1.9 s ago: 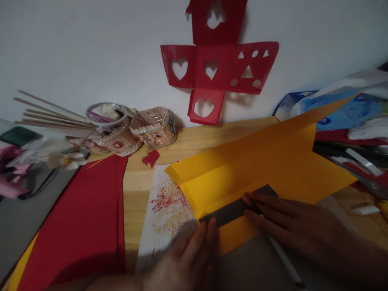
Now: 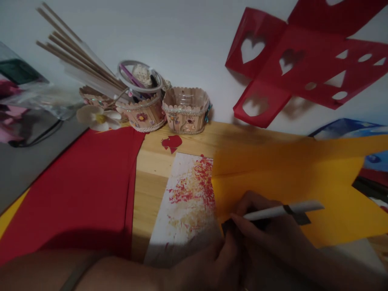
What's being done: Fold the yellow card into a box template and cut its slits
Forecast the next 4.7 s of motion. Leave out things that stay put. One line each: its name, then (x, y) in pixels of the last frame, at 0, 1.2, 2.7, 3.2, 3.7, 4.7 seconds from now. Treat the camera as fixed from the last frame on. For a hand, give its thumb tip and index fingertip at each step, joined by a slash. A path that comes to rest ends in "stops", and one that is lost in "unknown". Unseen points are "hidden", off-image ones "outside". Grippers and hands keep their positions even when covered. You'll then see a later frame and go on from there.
yellow folded card: (291, 186) (291, 186) (291, 186) (291, 196) (287, 195) (261, 210)
dark metal ruler: (267, 222) (267, 222) (274, 228) (293, 247) (315, 274) hidden
white pen-style craft knife: (276, 212) (299, 217) (368, 259) outside outside hidden
left hand: (239, 254)/(243, 243) (242, 256)/(242, 249) (249, 281)/(248, 254) outside/(253, 272) (228, 265)/(242, 252) (170, 284)/(186, 259)
right hand: (235, 215)/(241, 224) (249, 214)/(258, 225) (311, 219)/(300, 207) outside outside unknown

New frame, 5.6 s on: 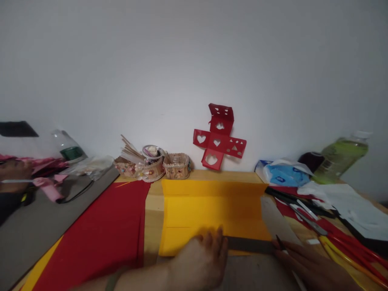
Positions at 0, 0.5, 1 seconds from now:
left hand: (222, 258)/(224, 241) (231, 257)/(226, 241) (229, 257)/(225, 240)

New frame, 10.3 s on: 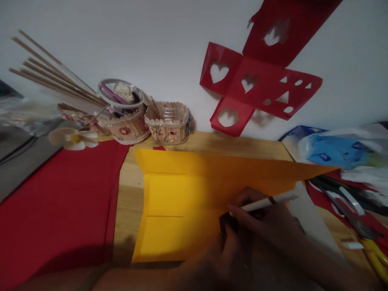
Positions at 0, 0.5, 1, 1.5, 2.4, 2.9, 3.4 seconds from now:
dark metal ruler: (258, 221) (258, 220) (256, 221) (256, 224) (261, 225) (262, 226) (269, 245)
white pen-style craft knife: (262, 204) (260, 206) (266, 207) (303, 212) (358, 219) (367, 222) (371, 279)
left hand: (242, 250)/(246, 230) (243, 249)/(245, 229) (241, 256)/(244, 235) (244, 260)/(245, 236) (245, 261)/(247, 238) (245, 258)/(246, 238) (251, 278)/(255, 254)
right hand: (229, 205)/(236, 215) (229, 206)/(233, 215) (234, 205)/(238, 216) (260, 207)/(266, 217) (300, 208)/(312, 222) (308, 209)/(317, 221) (319, 250)/(311, 221)

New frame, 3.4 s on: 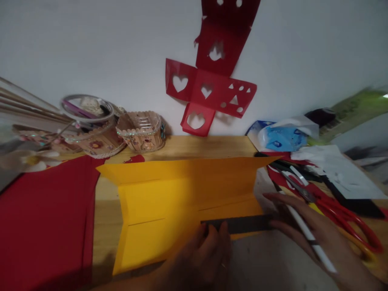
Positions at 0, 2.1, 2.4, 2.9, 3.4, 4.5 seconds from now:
yellow folded card: (193, 204) (190, 235) (185, 225) (203, 205) (229, 191) (227, 194)
dark metal ruler: (239, 224) outside (242, 259) (219, 214) (217, 214) (209, 212)
white pen-style craft knife: (306, 230) outside outside (267, 218) (259, 222) (255, 230)
left hand: (224, 255)/(228, 235) (185, 171)/(190, 165) (64, 140)/(151, 110) outside (183, 265)/(177, 261) (183, 246)/(187, 230)
right hand: (274, 218)/(269, 197) outside/(328, 280) (295, 261)/(281, 235) (242, 209)/(242, 205) (243, 207)/(238, 203) (258, 231)/(233, 216)

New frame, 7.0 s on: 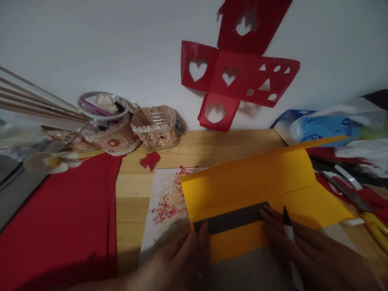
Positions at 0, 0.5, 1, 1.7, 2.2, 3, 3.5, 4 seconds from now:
white pen-style craft knife: hidden (291, 250) (290, 253) (288, 257) (290, 260) stops
left hand: (208, 264)/(210, 237) (202, 260)/(210, 238) (200, 261)/(209, 237) (205, 267)/(209, 241) (198, 263)/(208, 242) (200, 263)/(207, 238) (199, 264)/(207, 240) (202, 262)/(209, 240)

